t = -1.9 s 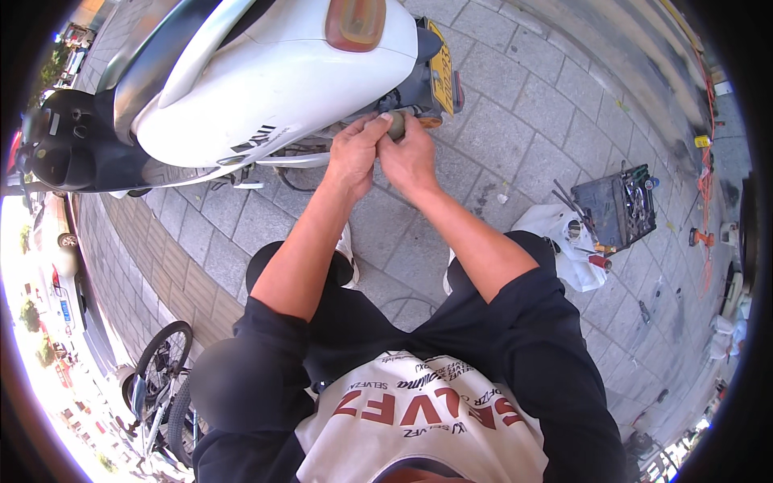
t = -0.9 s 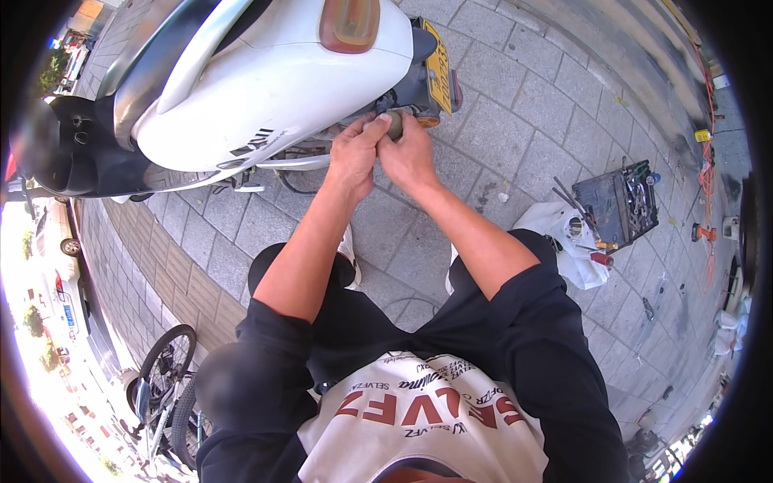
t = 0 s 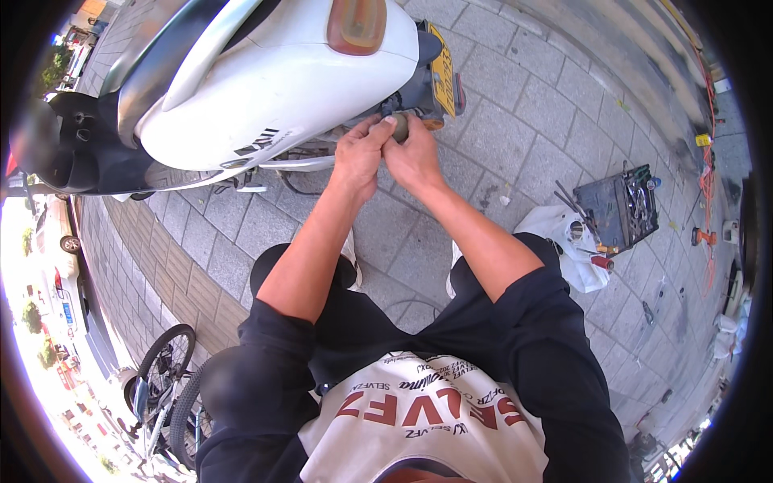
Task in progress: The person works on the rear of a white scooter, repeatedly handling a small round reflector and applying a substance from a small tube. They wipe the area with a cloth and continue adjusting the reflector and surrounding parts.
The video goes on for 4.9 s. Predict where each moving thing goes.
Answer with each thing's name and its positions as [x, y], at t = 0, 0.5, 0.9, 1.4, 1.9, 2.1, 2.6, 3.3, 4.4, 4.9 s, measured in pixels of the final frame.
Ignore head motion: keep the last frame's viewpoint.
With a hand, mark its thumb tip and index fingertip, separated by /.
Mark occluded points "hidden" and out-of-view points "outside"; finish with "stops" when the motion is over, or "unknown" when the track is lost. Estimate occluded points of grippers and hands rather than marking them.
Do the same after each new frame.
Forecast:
left hand: [391, 119]/[390, 116] [389, 116]/[395, 119] [366, 127]/[381, 136] [395, 132]/[392, 126] [390, 123]/[397, 115] [386, 122]/[397, 114] [393, 121]/[400, 116] [383, 120]/[382, 120] [378, 117]/[378, 120] [375, 119]/[376, 120]
right hand: [384, 128]/[395, 117] [381, 130]/[398, 118] [378, 147]/[399, 136] [385, 137]/[405, 126] [384, 137]/[411, 123] [384, 136]/[409, 123] [383, 135]/[408, 122] [387, 136]/[405, 124] [378, 126]/[382, 131] [379, 128]/[383, 129]

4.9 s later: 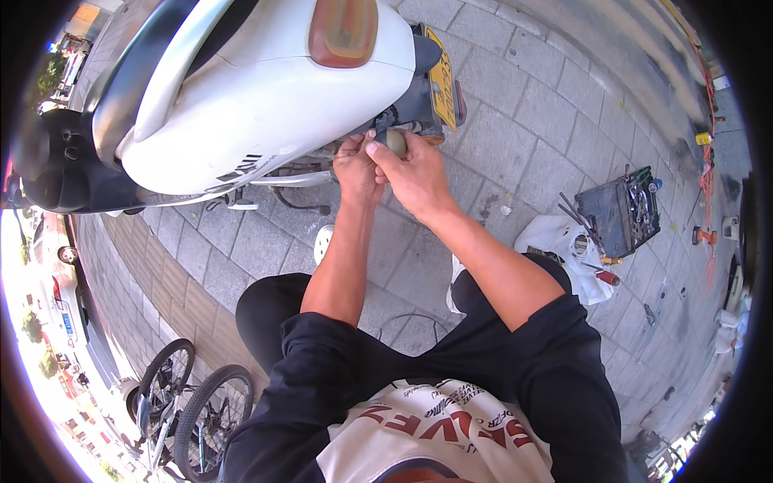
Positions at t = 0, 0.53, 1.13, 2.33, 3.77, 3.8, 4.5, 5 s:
left hand: [370, 132]/[371, 133] [370, 136]/[360, 128] [373, 140]/[360, 126] [383, 136]/[388, 130] [400, 130]/[396, 132] [401, 129]/[397, 133] [400, 138]/[392, 130] [384, 129]/[384, 127]
right hand: [375, 144]/[379, 144] [374, 144]/[383, 144] [371, 150]/[387, 150] [374, 162]/[394, 154] [377, 176]/[401, 162] [378, 177]/[401, 163] [384, 186]/[400, 181] [385, 207]/[402, 192]

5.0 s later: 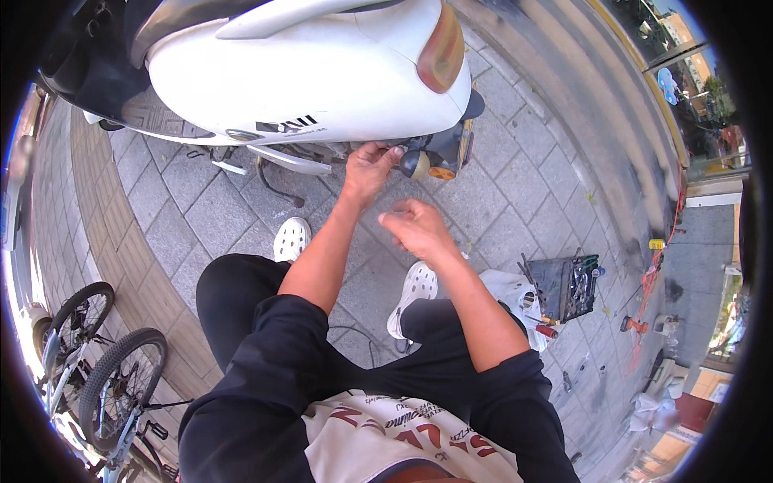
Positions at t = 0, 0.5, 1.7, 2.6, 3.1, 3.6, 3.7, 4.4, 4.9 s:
small white glue bottle with yellow cap: [465, 256] [465, 256] [465, 256] [465, 256] [465, 256] [455, 259] [458, 258] [485, 229] [456, 274]
left hand: [398, 150]/[398, 148] [401, 148]/[400, 148] [395, 145]/[396, 140] [366, 151]/[371, 143] [340, 250]/[352, 223] [358, 265]/[367, 237] [364, 264]/[374, 235] [447, 260]/[451, 228] [457, 299]/[473, 269]
right hand: [382, 217]/[394, 210] [382, 217]/[395, 211] [426, 182]/[429, 187] [469, 168]/[471, 165] [486, 255]/[481, 261] [452, 257]/[464, 257] [454, 255]/[462, 256] [481, 240]/[485, 233] [494, 298]/[484, 267]

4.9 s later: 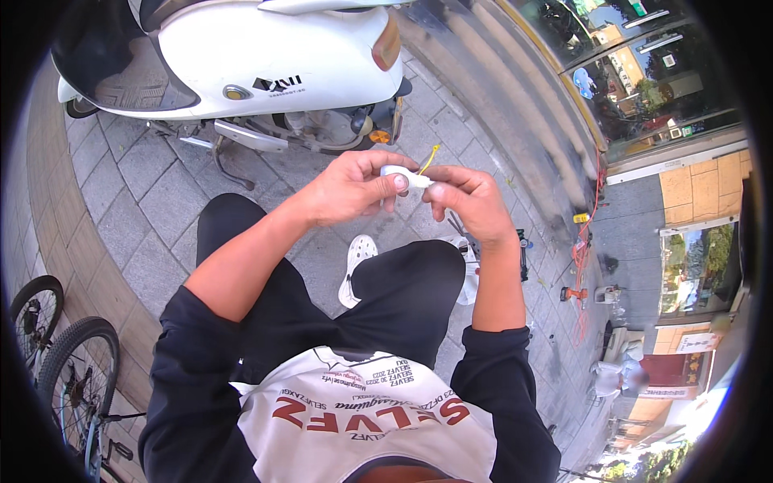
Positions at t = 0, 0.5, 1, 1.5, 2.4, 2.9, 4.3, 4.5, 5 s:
small white glue bottle with yellow cap: [403, 178] [393, 163] [387, 152] [385, 148] [375, 160] [375, 163] stops
left hand: [408, 180]/[416, 173] [393, 160]/[404, 164] [390, 151]/[401, 143] [391, 151]/[402, 142] [395, 161]/[397, 160] [398, 166]/[395, 166] [395, 176]/[388, 169] [396, 175]/[392, 164] [398, 171]/[400, 163]
right hand: [435, 184]/[423, 172] [437, 148]/[411, 153] [444, 163]/[424, 158] [432, 167]/[416, 166] [422, 169]/[416, 156] [419, 172]/[417, 162] [415, 179]/[408, 170] [421, 177]/[413, 165] [421, 175]/[420, 168]

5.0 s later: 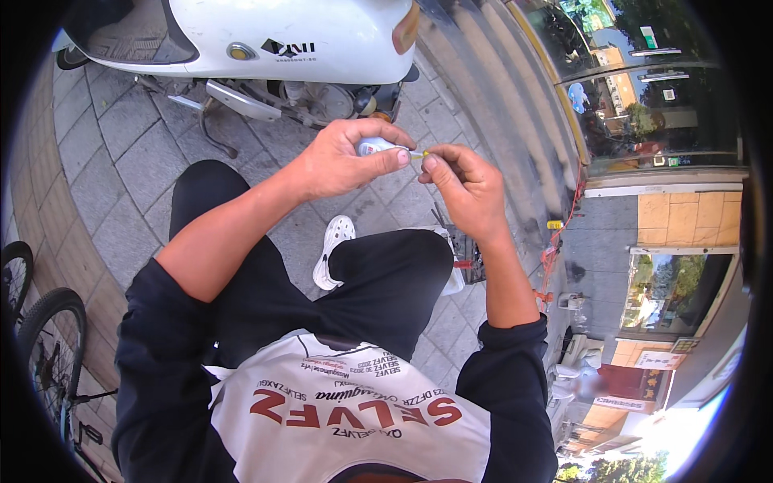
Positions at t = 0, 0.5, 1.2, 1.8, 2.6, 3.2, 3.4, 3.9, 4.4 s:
small white glue bottle with yellow cap: [380, 149] [382, 149] [380, 158] [388, 159] [389, 157] [393, 142] [397, 146] [396, 144] [396, 135]
left hand: [409, 157]/[408, 149] [411, 153]/[413, 151] [410, 168]/[408, 160] [404, 175]/[412, 159] [406, 171]/[410, 154] [416, 155]/[417, 144] [421, 157]/[421, 142] [421, 156]/[418, 140] [399, 134]/[409, 128]
right hand: [428, 164]/[425, 156] [429, 163]/[426, 156] [423, 172]/[426, 159] [427, 176]/[427, 162] [429, 165]/[424, 152] [433, 156]/[432, 154] [439, 160]/[436, 158] [443, 156]/[440, 151] [446, 157]/[439, 154]

